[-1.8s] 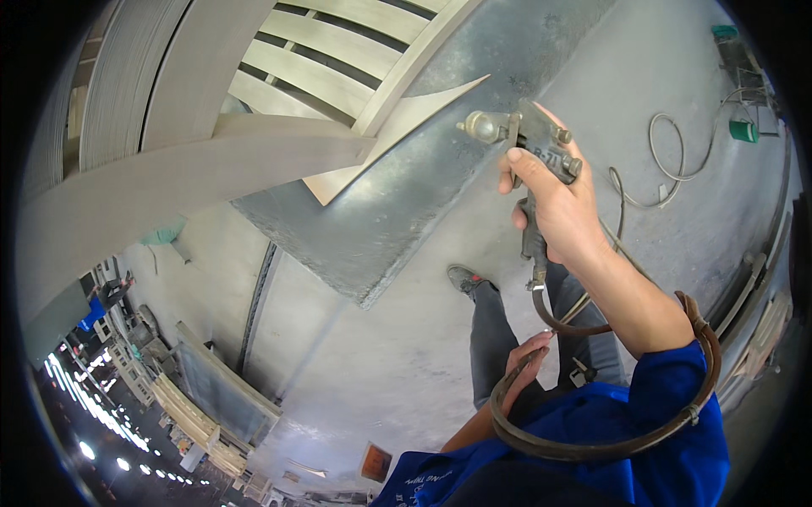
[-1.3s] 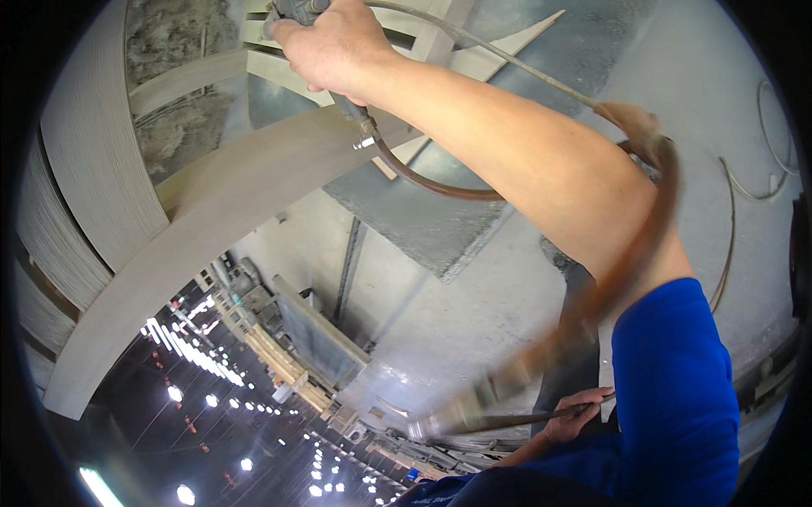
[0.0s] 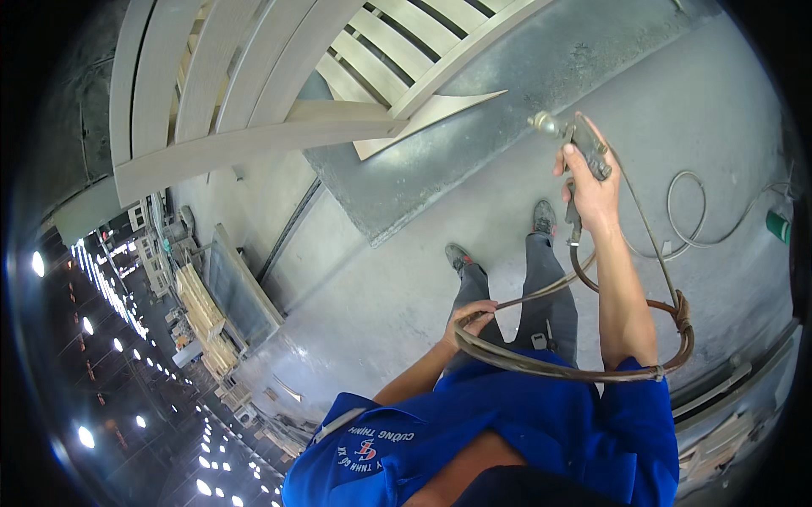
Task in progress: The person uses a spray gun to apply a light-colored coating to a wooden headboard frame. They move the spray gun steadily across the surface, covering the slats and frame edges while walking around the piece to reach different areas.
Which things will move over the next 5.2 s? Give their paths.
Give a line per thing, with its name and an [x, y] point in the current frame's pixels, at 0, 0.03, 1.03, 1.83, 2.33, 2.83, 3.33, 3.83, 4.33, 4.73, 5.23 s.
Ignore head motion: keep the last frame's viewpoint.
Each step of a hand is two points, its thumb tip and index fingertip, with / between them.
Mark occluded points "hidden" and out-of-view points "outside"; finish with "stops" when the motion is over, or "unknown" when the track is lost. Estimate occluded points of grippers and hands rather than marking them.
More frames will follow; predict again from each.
metal spray gun: [581, 142] [581, 147] [540, 82] [603, 67] hidden outside hidden hidden hidden hidden hidden
brown and grey spray hose bundle: [596, 375] [598, 381] [604, 275] [589, 360] [636, 344] [720, 261] [744, 373] [739, 386] [766, 261] [783, 283] [763, 272]
left hand: [492, 317]/[493, 310] [492, 317]/[494, 310] [495, 338]/[502, 324] [459, 305]/[467, 298] [482, 300]/[486, 296] [557, 308]/[560, 305] [593, 315]/[597, 308] [576, 305]/[577, 302] [598, 301]/[601, 294] [656, 276]/[658, 271] [638, 301]/[643, 291]
right hand: [562, 133]/[573, 104] [564, 135]/[572, 108] [530, 85]/[528, 86] [590, 73]/[601, 40] unknown

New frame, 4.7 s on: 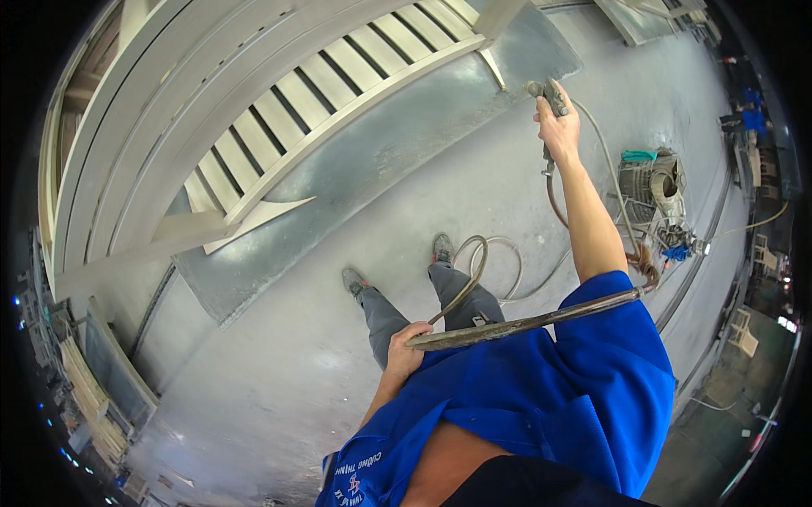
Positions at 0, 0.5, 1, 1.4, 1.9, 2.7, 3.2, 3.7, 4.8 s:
metal spray gun: [551, 98] [523, 115] [395, 221] [317, 271] [456, 180] [470, 102] [324, 211] [342, 245] [266, 325]
brown and grey spray hose bundle: [558, 316] [539, 310] [489, 375] [447, 362] [484, 339] [552, 303] [458, 303] [407, 333] [359, 437]
left hand: [427, 334]/[429, 330] [416, 355]/[419, 347] [381, 391]/[380, 386] [373, 408]/[372, 403] [380, 381]/[382, 376] [421, 366]/[422, 358] [408, 379]/[407, 374] [401, 406]/[399, 403] [361, 457]/[359, 455]
right hand: [537, 100]/[546, 84] [515, 118]/[522, 98] [391, 227]/[386, 204] [316, 279]/[301, 261] [447, 186]/[453, 161] [462, 114]/[460, 84] [321, 227]/[309, 198] [333, 251]/[336, 243] [256, 329]/[258, 318]

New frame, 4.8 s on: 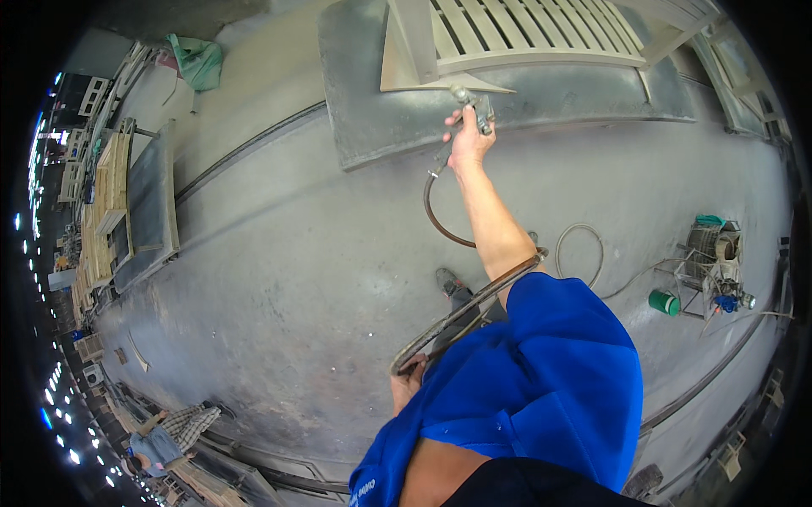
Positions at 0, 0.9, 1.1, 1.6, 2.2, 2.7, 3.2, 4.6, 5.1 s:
metal spray gun: [477, 109] [558, 85] outside [700, 12] hidden [718, 58] [625, 11] [708, 65] [624, 33]
brown and grey spray hose bundle: [476, 300] [596, 299] [648, 263] [671, 249] [728, 205] [718, 239] [680, 219] [713, 223] [680, 204]
left hand: [424, 363]/[423, 359] [466, 297]/[469, 289] [512, 261]/[516, 255] [539, 230]/[539, 220] [624, 205]/[626, 202] [619, 217]/[617, 213] [579, 231]/[575, 225] [628, 212]/[626, 209] [590, 237]/[591, 234]
right hand: [468, 104]/[470, 102] [546, 91]/[553, 60] [577, 4]/outside unknown

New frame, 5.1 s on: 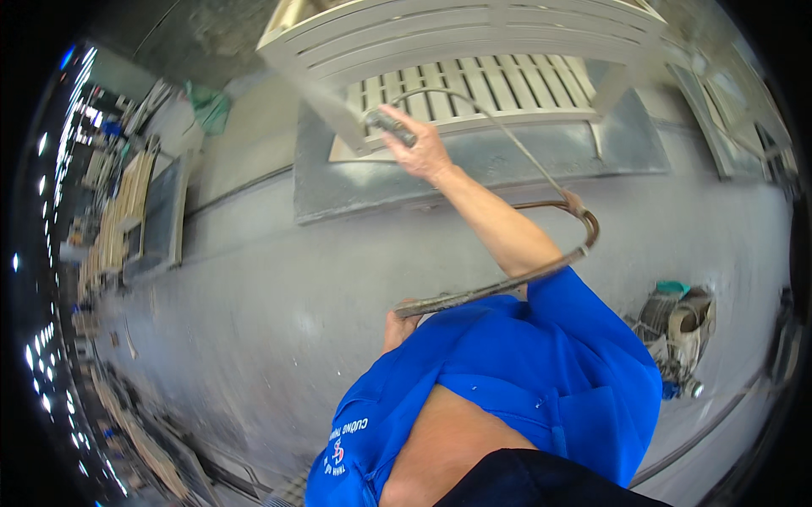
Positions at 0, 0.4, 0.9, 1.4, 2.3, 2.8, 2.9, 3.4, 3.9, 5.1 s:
metal spray gun: [392, 125] [555, 119] [676, 121] [580, 122] [522, 123] [649, 127] [664, 130] [690, 128] [646, 115] [635, 87]
brown and grey spray hose bundle: [507, 284] [574, 302] [626, 291] [583, 304] [550, 291] [608, 282] [618, 281] [631, 276] [623, 291] [592, 262]
left hand: [420, 308]/[422, 305] [461, 284]/[463, 281] [509, 279]/[512, 275] [474, 296]/[478, 291] [444, 304]/[447, 299] [498, 272]/[498, 270] [502, 270]/[502, 269] [509, 262]/[511, 259] [503, 266]/[510, 260] [487, 248]/[494, 245]
right hand: [383, 137]/[380, 106] [545, 120]/[552, 94] [667, 120]/[680, 107] [573, 126]/[581, 103] [512, 125]/[520, 101] [643, 126]/[655, 113] [657, 128]/[670, 117] [683, 125]/[695, 115] [634, 119]/[642, 96] [630, 82]/[630, 74]

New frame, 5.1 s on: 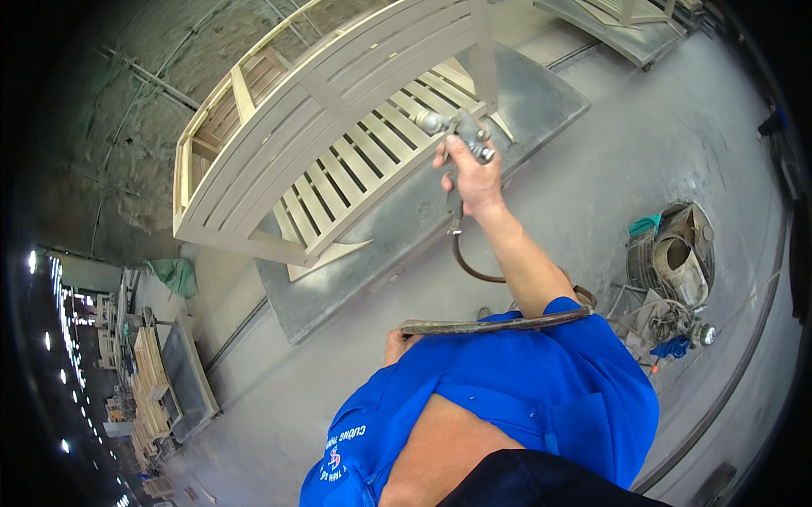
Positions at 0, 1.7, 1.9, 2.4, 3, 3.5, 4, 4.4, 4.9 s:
metal spray gun: [463, 132] [562, 58] [555, 93] [544, 153] [370, 164] [282, 291] [364, 223] [382, 270] [220, 326]
brown and grey spray hose bundle: [501, 326] [513, 266] [503, 269] [480, 288] [441, 403] [410, 448] [371, 403] [346, 378] [244, 404]
left hand: [423, 335]/[427, 330] [417, 345]/[415, 339] [414, 351]/[412, 346] [411, 352]/[411, 349] [378, 392]/[378, 386] [348, 418]/[348, 415] [335, 392]/[333, 388] [317, 377]/[319, 373] [240, 374]/[241, 371]
right hand: [450, 138]/[454, 117] [553, 52]/[554, 54] [548, 86]/[551, 89] [536, 147]/[539, 148] [364, 174]/[360, 137] [280, 304]/[268, 272] [349, 232]/[368, 200] [369, 274]/[384, 255] [215, 325]/[217, 309]

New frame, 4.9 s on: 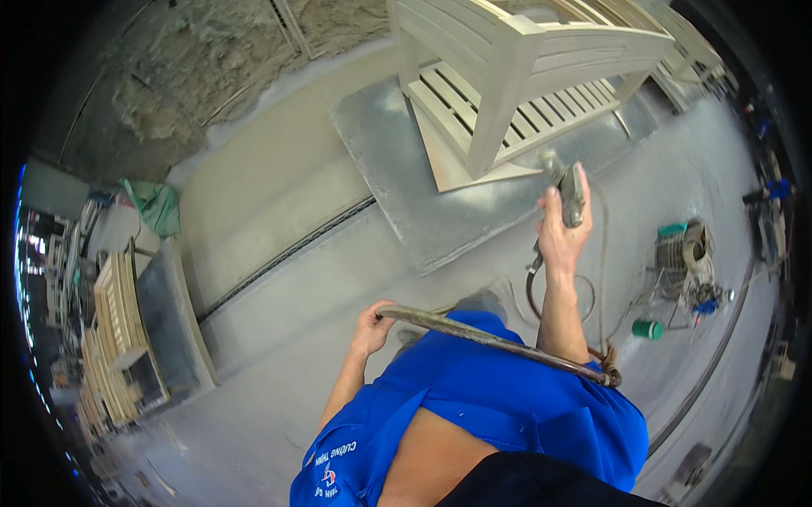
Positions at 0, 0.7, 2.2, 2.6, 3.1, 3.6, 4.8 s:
metal spray gun: [567, 193] [372, 4] [329, 30] [338, 43] [357, 56] [363, 57] [428, 159]
brown and grey spray hose bundle: [501, 343] [333, 242] [236, 141] [237, 141] [250, 156] [264, 155] [314, 156]
left hand: [400, 311]/[400, 307] [297, 209]/[301, 210] [287, 137]/[287, 143] [283, 133]/[284, 140] [287, 141]/[287, 148] [281, 138]/[282, 144] [295, 141]/[294, 146]
right hand: [551, 190]/[573, 166] [362, 15]/outside [330, 31]/[339, 13] [341, 43]/[348, 25] [356, 55]/[369, 41] [361, 58]/[371, 42] [428, 151]/[434, 157]

